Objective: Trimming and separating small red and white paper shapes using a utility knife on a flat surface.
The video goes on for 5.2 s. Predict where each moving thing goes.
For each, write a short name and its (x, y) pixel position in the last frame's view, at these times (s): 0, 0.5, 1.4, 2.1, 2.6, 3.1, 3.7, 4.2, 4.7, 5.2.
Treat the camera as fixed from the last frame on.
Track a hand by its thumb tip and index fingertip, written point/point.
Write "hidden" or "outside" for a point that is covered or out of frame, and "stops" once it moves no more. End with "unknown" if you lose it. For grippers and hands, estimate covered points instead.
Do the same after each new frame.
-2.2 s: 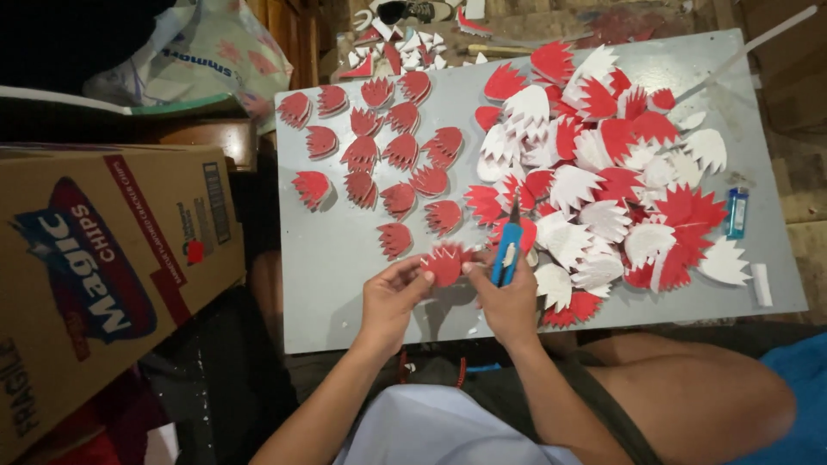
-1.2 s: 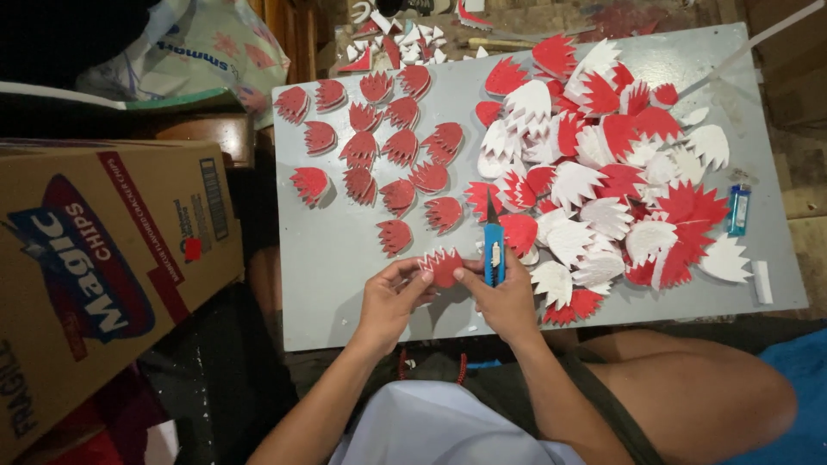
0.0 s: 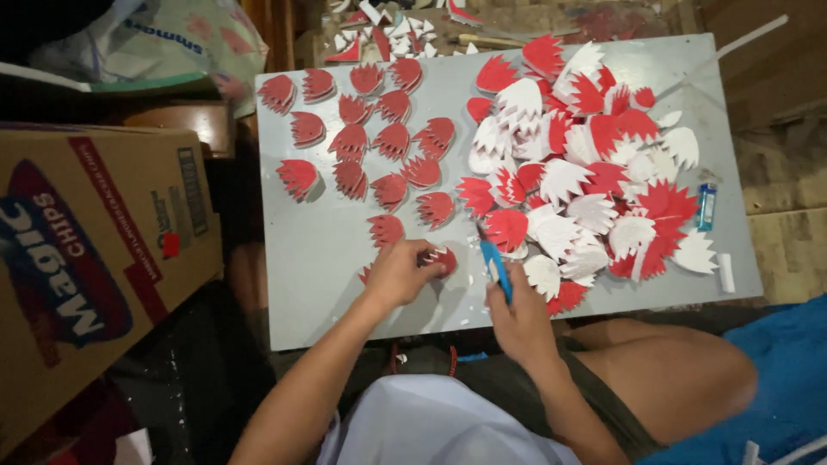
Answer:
blue utility knife: (496, 266) (483, 292) (475, 290) (470, 286) (469, 284) (473, 288) (478, 287) (476, 286) (474, 280) (475, 289)
left hand: (442, 274)/(436, 260) (439, 266)/(432, 257) (446, 275)/(458, 259) (449, 275)/(460, 258) (450, 275)/(456, 249) (458, 280)/(451, 252) (458, 274)/(452, 264) stops
right hand: (490, 287)/(493, 278) (484, 318)/(490, 285) (479, 322)/(484, 281) (471, 329)/(479, 282) (473, 326)/(479, 280) (483, 324)/(481, 283) stops

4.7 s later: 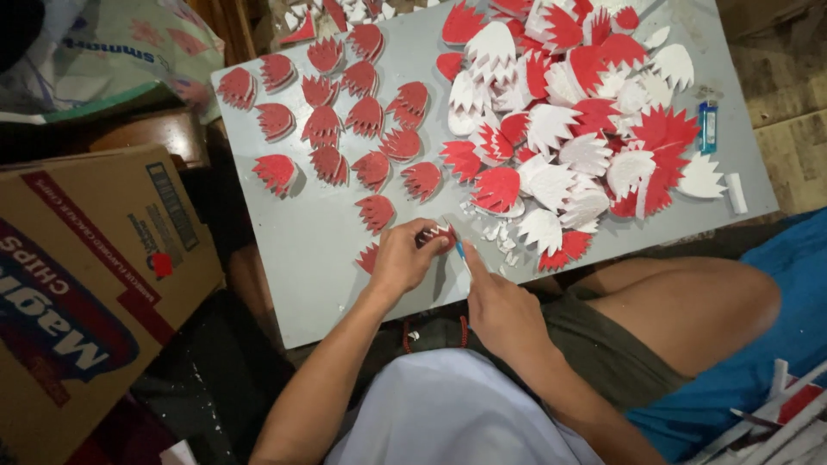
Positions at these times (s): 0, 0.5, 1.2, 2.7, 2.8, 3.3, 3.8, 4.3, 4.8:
right hand: (477, 288)/(468, 244) (479, 291)/(472, 248) (476, 284)/(469, 243) (476, 272)/(465, 235) stops

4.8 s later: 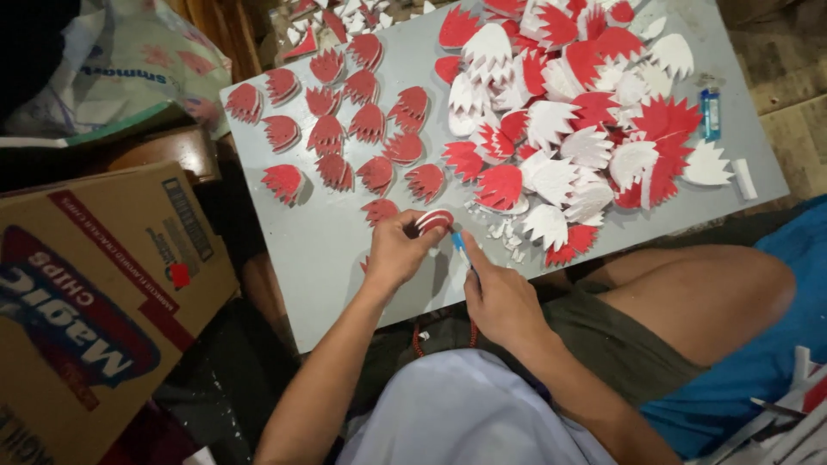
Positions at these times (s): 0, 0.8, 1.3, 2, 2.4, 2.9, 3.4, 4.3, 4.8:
blue utility knife: (459, 244) (463, 243) (463, 250) (520, 300) (479, 212) (534, 280) (476, 262) (464, 261) (460, 258)
right hand: (474, 273)/(468, 233) (477, 273)/(471, 234) (478, 279)/(473, 240) (521, 327)/(520, 277) (463, 240)/(475, 220) (524, 303)/(535, 282) (491, 290)/(482, 250) (479, 290)/(466, 253) (476, 287)/(463, 251)

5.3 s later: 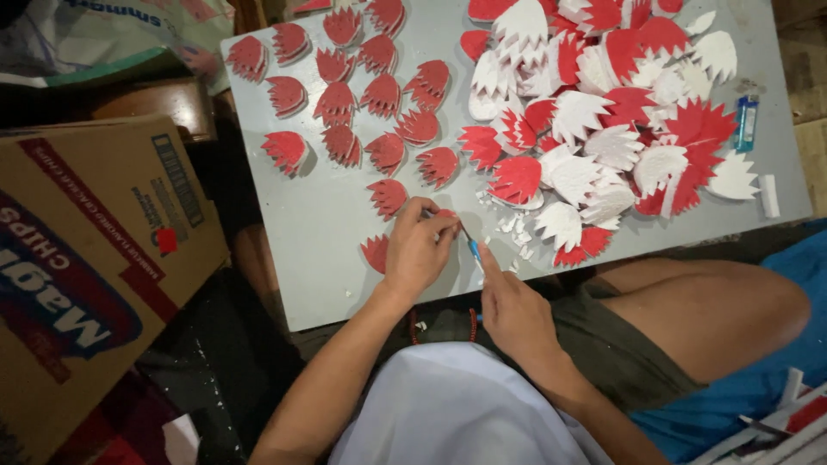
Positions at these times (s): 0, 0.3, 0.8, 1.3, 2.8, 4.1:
blue utility knife: (474, 251) (496, 289) (493, 206) (490, 211) (484, 279) (484, 274)
left hand: (453, 228)/(456, 224) (452, 231)/(456, 220) (443, 229)/(437, 202) (427, 229)/(416, 196) (455, 219)/(454, 206) (460, 220)/(460, 210)
right hand: (488, 285)/(480, 243) (511, 329)/(507, 281) (479, 233)/(488, 214) (468, 236)/(483, 208) (488, 270)/(470, 246) (491, 265)/(470, 240)

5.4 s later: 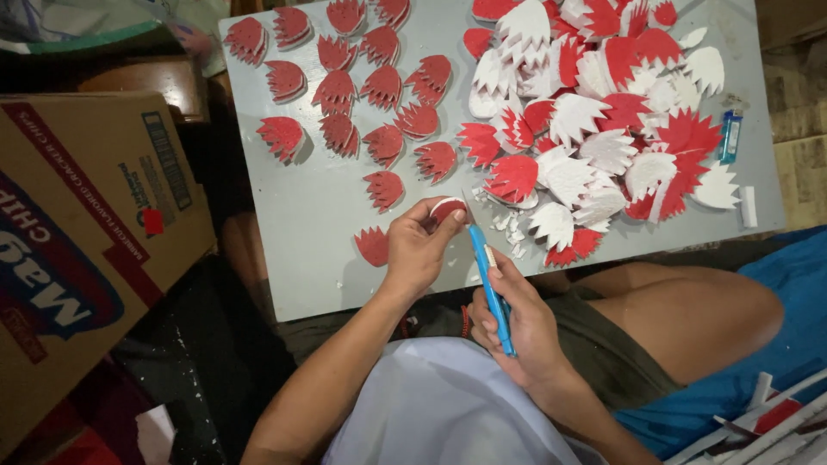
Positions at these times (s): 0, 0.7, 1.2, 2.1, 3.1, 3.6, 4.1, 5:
blue utility knife: (488, 280) (487, 275) (487, 279) (525, 260) (503, 202) (531, 181) (519, 185) (483, 244)
layered red and white petal cutout: (448, 212) (452, 217) (451, 218) (452, 217) (416, 210) (476, 195) (464, 205) (438, 212)
left hand: (460, 218)/(459, 206) (466, 221)/(462, 208) (466, 223)/(464, 210) (468, 228)/(461, 215) (411, 224)/(416, 200) (415, 224)/(426, 192) (449, 229)/(438, 197) (436, 220)/(441, 213)
right hand: (495, 272)/(473, 247) (492, 261)/(471, 240) (489, 264)/(475, 242) (518, 261)/(511, 237) (477, 228)/(486, 218) (489, 197)/(514, 195) (478, 205)/(506, 196) (485, 270)/(484, 226)

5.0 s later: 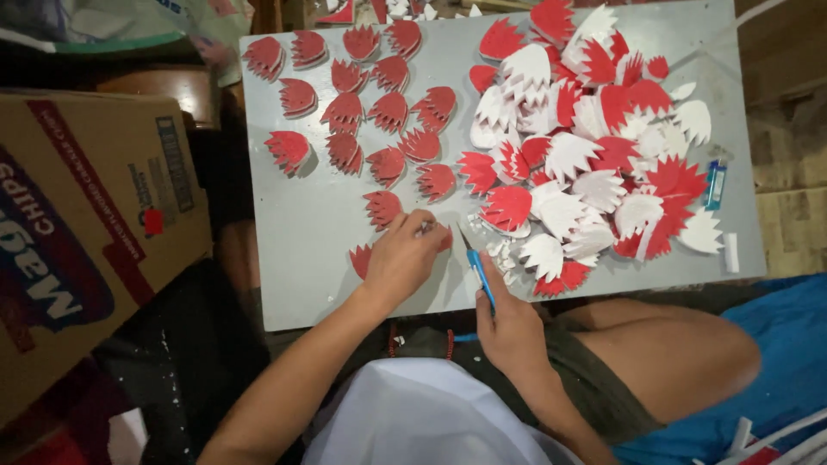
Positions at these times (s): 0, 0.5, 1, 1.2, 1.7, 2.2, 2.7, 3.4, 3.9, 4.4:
left hand: (435, 244)/(440, 238) (441, 244)/(448, 236) (441, 245)/(449, 236) (442, 244)/(450, 236) (443, 243)/(451, 238) (448, 247)/(452, 239) stops

